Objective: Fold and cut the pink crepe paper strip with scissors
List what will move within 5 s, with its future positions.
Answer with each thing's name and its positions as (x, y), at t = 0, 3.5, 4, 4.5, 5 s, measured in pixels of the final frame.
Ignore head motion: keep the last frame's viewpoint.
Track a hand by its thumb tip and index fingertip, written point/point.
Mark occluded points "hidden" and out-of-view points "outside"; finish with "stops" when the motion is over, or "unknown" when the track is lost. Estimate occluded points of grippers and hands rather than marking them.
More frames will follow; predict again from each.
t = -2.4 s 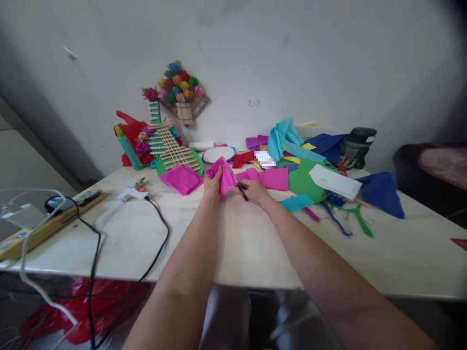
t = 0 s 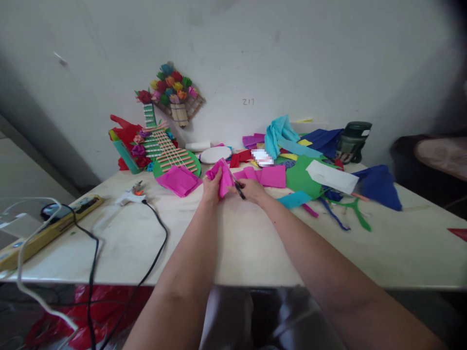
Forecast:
left hand: (223, 168)/(221, 169) (229, 170)/(228, 171) (228, 170)/(229, 171) (230, 171)/(231, 172) (232, 172)/(232, 172)

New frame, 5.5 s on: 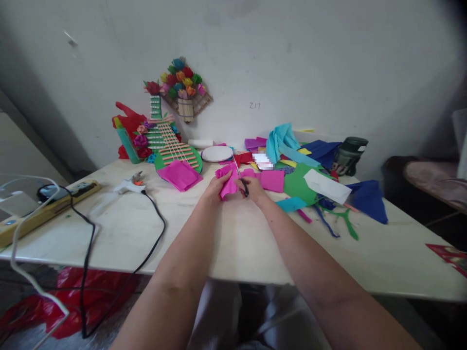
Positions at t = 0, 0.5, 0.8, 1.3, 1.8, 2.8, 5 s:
folded pink crepe paper: (229, 179) (229, 179) (230, 180) (230, 181) (229, 180) (229, 181) (221, 173)
left hand: (234, 172)/(234, 172) (233, 172)/(233, 173) (234, 173)/(234, 173) (234, 174)/(235, 175) (233, 173)/(234, 174) (234, 174)/(235, 175) (220, 165)/(219, 166)

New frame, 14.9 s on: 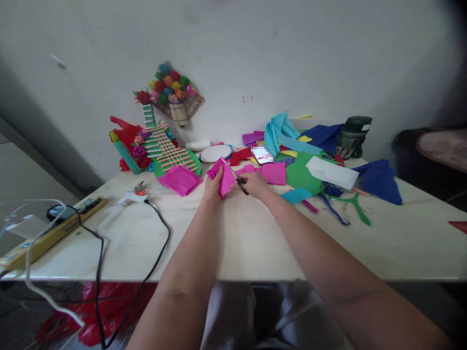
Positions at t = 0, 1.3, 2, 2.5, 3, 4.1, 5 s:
folded pink crepe paper: (224, 176) (225, 177) (225, 177) (226, 178) (223, 176) (229, 178) (232, 182)
black-handled scissors: (238, 180) (239, 179) (238, 179) (239, 179) (243, 177) (242, 195) (242, 195)
left hand: (224, 166)/(222, 166) (226, 166)/(224, 164) (227, 167)/(226, 165) (228, 168)/(227, 167) (222, 166)/(220, 166) (231, 168)/(228, 172) (237, 173)/(236, 174)
right hand: (230, 185)/(238, 185) (230, 184)/(237, 184) (230, 184)/(238, 185) (231, 183)/(238, 184) (235, 180)/(239, 182) (235, 179)/(238, 183) (242, 172)/(241, 177)

